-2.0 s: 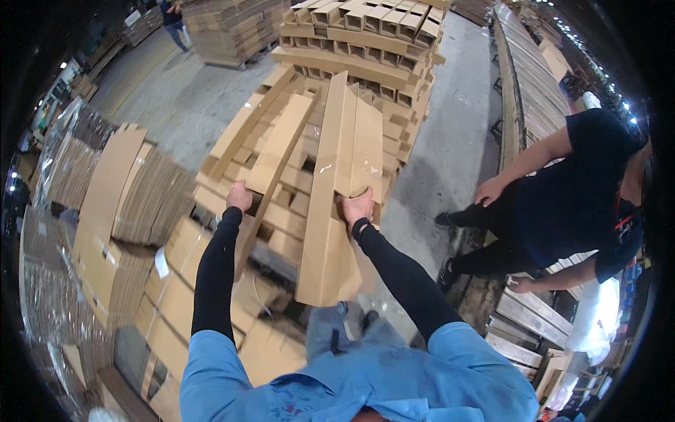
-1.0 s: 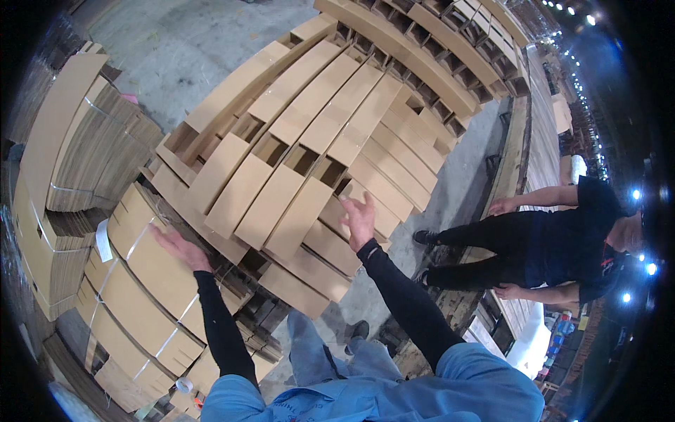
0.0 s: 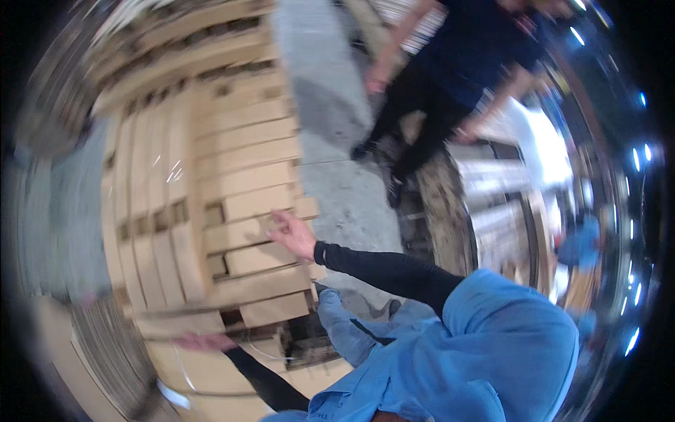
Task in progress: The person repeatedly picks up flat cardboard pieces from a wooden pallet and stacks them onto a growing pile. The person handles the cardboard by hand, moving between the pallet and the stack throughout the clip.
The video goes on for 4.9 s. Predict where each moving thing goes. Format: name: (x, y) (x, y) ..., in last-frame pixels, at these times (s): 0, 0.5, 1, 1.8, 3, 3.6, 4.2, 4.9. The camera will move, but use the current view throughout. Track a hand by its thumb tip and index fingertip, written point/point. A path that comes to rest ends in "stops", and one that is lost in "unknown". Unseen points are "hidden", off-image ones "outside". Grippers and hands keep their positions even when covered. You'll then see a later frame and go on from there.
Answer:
long taped cardboard tube: hidden (491, 319) (491, 319) (483, 321) (543, 276) (479, 302) (495, 302) (492, 305)
notched cardboard tube: hidden (514, 288) (514, 288) (521, 326) (528, 307) (480, 307) (491, 303) (496, 297)
left hand: (190, 338)/(173, 341) (396, 262)/(394, 245) (469, 294)/(476, 282) (469, 329)/(471, 320) (522, 305)/(513, 289) (470, 320)/(461, 315) (485, 318)/(479, 313) (484, 326)/(478, 322)
right hand: (268, 234)/(274, 211) (428, 283)/(429, 275) (467, 360)/(466, 362) (507, 335)/(515, 326) (530, 299)/(520, 300) (478, 339)/(478, 331) (482, 329)/(490, 315) (493, 316)/(505, 304)

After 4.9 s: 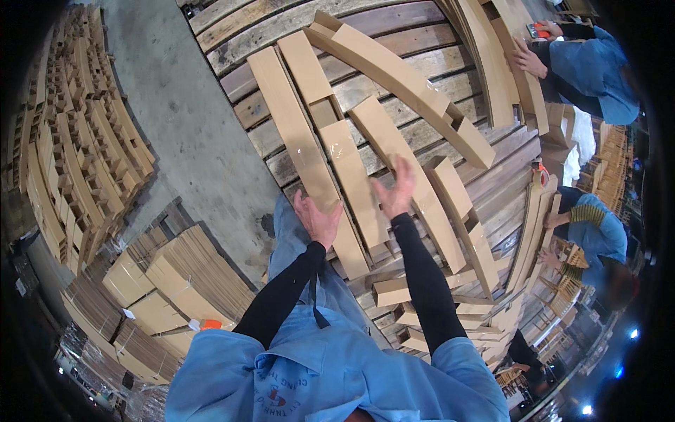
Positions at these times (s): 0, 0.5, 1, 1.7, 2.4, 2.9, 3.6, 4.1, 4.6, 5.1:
long taped cardboard tube: (306, 160) (312, 158) (285, 142) (36, 163) (35, 172) (37, 183) stops
notched cardboard tube: (336, 142) (336, 142) (328, 111) (65, 111) (57, 143) (59, 150) (72, 160) (65, 167) hidden hidden
long plain cardboard tube: (413, 181) (368, 142) (358, 129) (49, 120) (46, 144) (56, 142) (51, 155) (51, 157) hidden hidden
notched cardboard tube: hidden hidden hidden hidden hidden hidden hidden hidden (249, 16) (376, 44)
left hand: (337, 203)/(310, 195) (340, 198)/(320, 185) (320, 187)/(297, 168) (48, 157)/(48, 150) (41, 165)/(43, 164) (49, 186)/(44, 192) (80, 224)/(87, 236) (70, 226)/(78, 239) (46, 177)/(42, 187) (122, 165)/(120, 146)
right hand: (374, 182)/(400, 156) (386, 163)/(393, 136) (376, 179)/(387, 146) (71, 117)/(79, 84) (44, 144)/(51, 137) (63, 148)/(71, 133) (61, 166)/(64, 146) (64, 172)/(67, 159) (145, 73)/(160, 59) (316, 78)/(355, 111)

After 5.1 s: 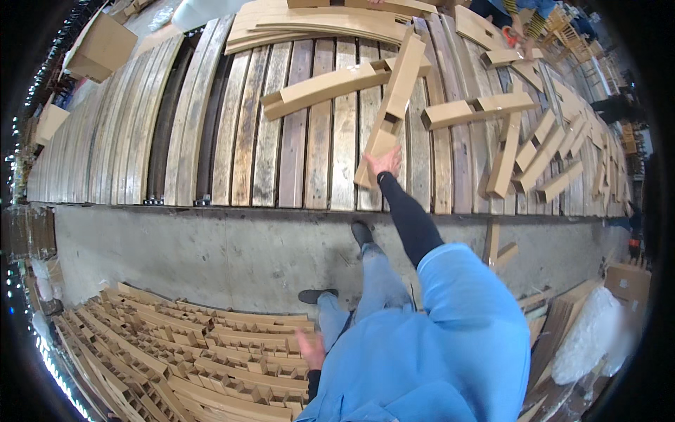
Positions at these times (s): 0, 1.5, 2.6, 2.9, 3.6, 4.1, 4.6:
notched cardboard tube: (392, 105) (206, 412) (229, 418) outside stops
notched cardboard tube: (337, 84) (337, 84) (337, 84) (337, 84) (337, 84) (356, 87) (402, 124)
long taped cardboard tube: hidden hidden hidden hidden (413, 109) (413, 109) (428, 132)
notched cardboard tube: (477, 109) (477, 109) (477, 109) (477, 109) (477, 109) (463, 105) (434, 134)
left hand: (317, 333)/(300, 327) (257, 385)/(251, 391) (263, 388)/(260, 395) (265, 387)/(259, 397) (269, 227)/(253, 213) (290, 122)/(281, 106) (382, 173)/(368, 162)
right hand: (365, 156)/(400, 146) (281, 341)/(268, 324) (279, 301)/(274, 285) (303, 295)/(299, 278) (432, 139)/(453, 154) (435, 132)/(446, 138) (411, 180)/(419, 181)

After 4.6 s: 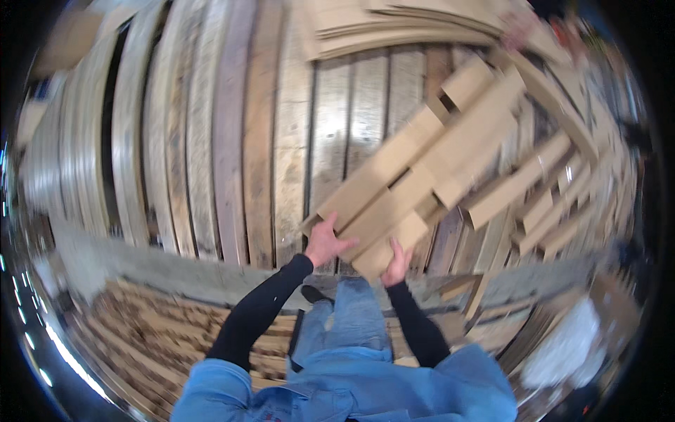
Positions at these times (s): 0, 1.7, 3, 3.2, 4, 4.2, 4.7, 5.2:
notched cardboard tube: (395, 153) (245, 418) (305, 418) (295, 412) outside stops
long taped cardboard tube: (430, 169) (227, 410) (225, 414) (232, 421) outside outside outside outside
notched cardboard tube: (435, 200) (200, 411) stops
left hand: (356, 240)/(340, 217) (230, 397)/(239, 398) (291, 401)/(299, 401) (281, 398)/(288, 394) outside outside outside outside
right hand: (393, 241)/(405, 232) (191, 398)/(190, 392) (215, 402)/(209, 407) (226, 409)/(218, 412) outside outside outside (223, 412)/(215, 416)

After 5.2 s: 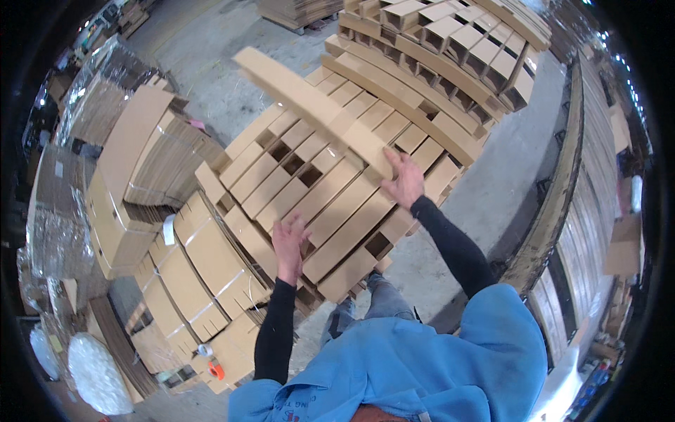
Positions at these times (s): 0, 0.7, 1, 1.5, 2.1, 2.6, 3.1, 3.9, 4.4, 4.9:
long taped cardboard tube: (319, 111) (395, 124) (388, 124) (387, 111) (381, 87) stops
notched cardboard tube: (406, 105) (411, 111) (406, 107) (396, 82) stops
left hand: (297, 223)/(284, 214) (386, 166)/(371, 162) (421, 150)/(403, 138) (417, 141)/(402, 131) (375, 361)/(383, 348) (373, 388)/(382, 380) outside outside outside outside
right hand: (384, 184)/(387, 151) (480, 160)/(475, 164) (472, 142)/(467, 146) (470, 237)/(470, 236) (375, 387)/(374, 389) outside outside outside outside outside

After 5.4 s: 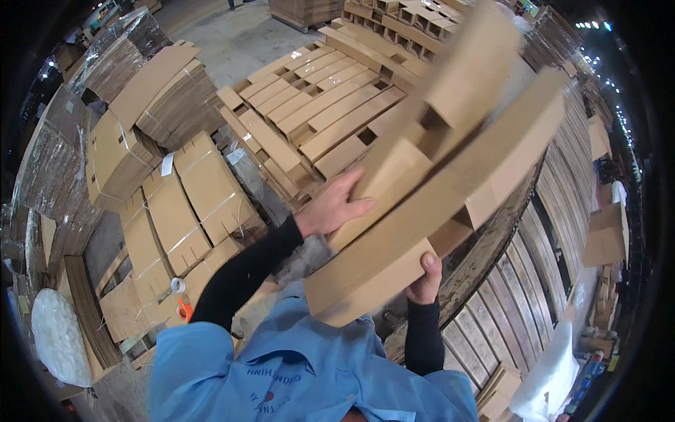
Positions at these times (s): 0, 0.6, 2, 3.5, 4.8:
notched cardboard tube: (448, 200) (391, 60) (352, 83) hidden hidden
pair of cardboard tubes: (432, 127) (336, 65) (369, 80) hidden hidden
left hand: (372, 204)/(369, 169) (362, 113)/(361, 114) (329, 82)/(314, 82) (405, 347)/(425, 346) outside
right hand: (423, 259)/(410, 232) (395, 77)/(385, 83) (433, 109)/(437, 121) (328, 399)/(317, 401) outside

